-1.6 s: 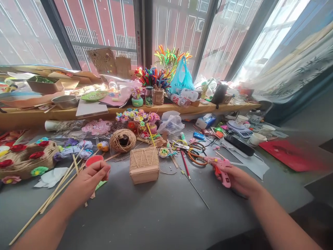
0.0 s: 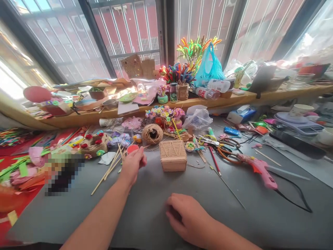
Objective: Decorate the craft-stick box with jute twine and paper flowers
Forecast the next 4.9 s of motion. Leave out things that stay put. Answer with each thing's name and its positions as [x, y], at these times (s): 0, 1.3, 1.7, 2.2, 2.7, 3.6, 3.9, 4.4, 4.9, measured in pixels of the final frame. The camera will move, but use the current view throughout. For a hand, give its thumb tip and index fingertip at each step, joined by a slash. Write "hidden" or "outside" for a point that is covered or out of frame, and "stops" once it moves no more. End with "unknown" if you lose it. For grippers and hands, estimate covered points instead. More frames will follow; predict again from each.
twine-wrapped craft-stick box: [173, 156] [173, 156] [173, 156] [173, 156] [173, 156] [166, 157] [169, 157] [167, 153] [169, 153]
left hand: [146, 146]/[143, 159] [126, 125]/[122, 133] [116, 118]/[114, 127] [114, 176]/[114, 181] [152, 162]/[155, 146] [170, 167]/[159, 149] [171, 169]/[158, 148] [169, 162]/[155, 143] [167, 160]/[155, 142]
right hand: [170, 216]/[165, 214] [140, 175]/[140, 193] [122, 189]/[117, 198] outside [112, 240]/[121, 230] [168, 159]/[173, 165] [194, 151]/[197, 163] [174, 166]/[181, 170] [196, 156]/[192, 159]

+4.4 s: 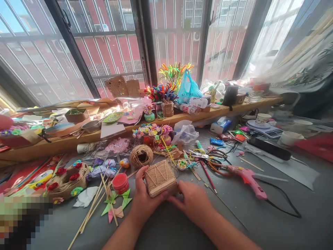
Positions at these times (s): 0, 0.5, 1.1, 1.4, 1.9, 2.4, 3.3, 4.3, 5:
twine-wrapped craft-stick box: [161, 179] [164, 179] [164, 179] [168, 181] [167, 179] [167, 179] [168, 179] [169, 180] [162, 187]
left hand: [165, 191]/[147, 168] [163, 189]/[147, 168] [164, 194]/[150, 168] [164, 197]/[155, 167] [160, 193]/[153, 166] [162, 194]/[153, 167] [162, 194]/[154, 167] [166, 200]/[154, 169] [156, 188]/[153, 166]
right hand: [170, 194]/[179, 197] [192, 179]/[188, 183] [168, 191]/[178, 189] [178, 191]/[187, 197] unknown

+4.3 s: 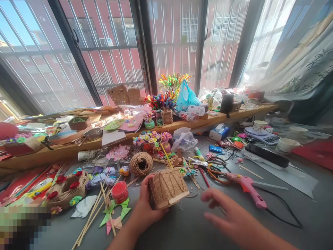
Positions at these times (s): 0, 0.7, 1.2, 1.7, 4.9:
twine-wrapped craft-stick box: [169, 188] [162, 195] [164, 196] [165, 196] [165, 190]
pink hot glue gun: [247, 186] [247, 186] [247, 185] [247, 184] [189, 194]
left hand: [165, 209]/[154, 176] [156, 195]/[153, 173] [154, 194]/[154, 174] [158, 204]/[154, 173] [160, 199]/[153, 172]
right hand: [204, 215]/[202, 205] [178, 200]/[181, 176] unknown

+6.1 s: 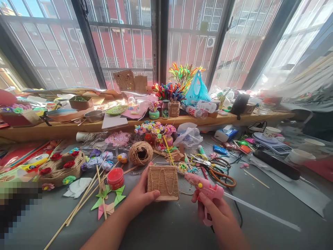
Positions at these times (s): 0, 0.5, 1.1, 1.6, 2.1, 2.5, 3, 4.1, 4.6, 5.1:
pink hot glue gun: [207, 190] [212, 189] [192, 176] [192, 178] [191, 180] [203, 186] [191, 194] [191, 195] [187, 198] [188, 194]
left hand: [157, 191]/[152, 163] [158, 192]/[151, 163] [149, 185]/[153, 172] [150, 182]/[152, 174] [149, 176]/[152, 174] [147, 173]/[153, 170] [154, 192]/[152, 162] [155, 192]/[150, 161] [153, 190]/[152, 162] [154, 193]/[153, 163]
right hand: [199, 190]/[193, 201] [199, 190]/[196, 192] [173, 183]/[176, 172] [174, 185]/[176, 175] [173, 185]/[175, 181] [191, 187]/[184, 186] [182, 197]/[178, 201] [183, 198]/[177, 196] [178, 206]/[180, 211] [181, 202]/[182, 210]

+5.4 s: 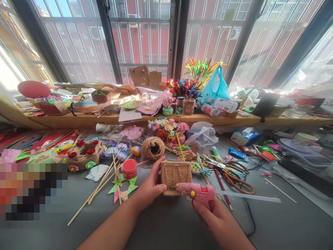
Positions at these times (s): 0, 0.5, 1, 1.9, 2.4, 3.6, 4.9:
twine-wrapped craft-stick box: [176, 178] [176, 179] [176, 179] [176, 176] [176, 176] [178, 169] [183, 170]
pink hot glue gun: [200, 192] [201, 192] [201, 193] [216, 188] [214, 188] [213, 186] [218, 186]
left hand: [167, 187]/[165, 158] [167, 188]/[166, 158] [166, 188]/[165, 158] [166, 182]/[163, 157] [170, 183]/[163, 155] [178, 185]/[192, 177] [185, 169]/[188, 169]
right hand: [192, 200]/[195, 209] [193, 199]/[193, 203] [194, 199]/[193, 201] [211, 188]/[201, 194] [207, 189]/[205, 200] [210, 184]/[193, 180] [214, 184]/[196, 185]

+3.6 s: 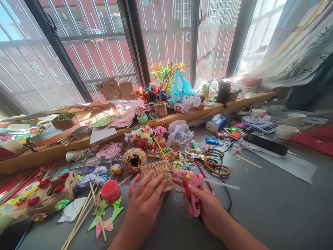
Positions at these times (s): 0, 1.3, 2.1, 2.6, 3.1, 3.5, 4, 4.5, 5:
pink hot glue gun: [191, 183] [195, 181] [189, 189] [188, 191] [188, 192] [190, 194] [198, 188] [202, 183] [201, 183]
left hand: [161, 194]/[170, 182] [163, 175]/[166, 174] [159, 176]/[166, 175] [159, 176]/[166, 175] [160, 177]/[166, 175] [161, 178]/[165, 177] [163, 179]/[161, 177] [150, 153]/[152, 161] [159, 186]/[164, 184]
right hand: [187, 182]/[175, 183] [190, 181]/[177, 187] [182, 196]/[180, 204] [183, 197]/[177, 203] [184, 197]/[178, 201] [186, 199]/[187, 209] [190, 192]/[184, 183] [194, 187]/[190, 193] [192, 186]/[188, 189]

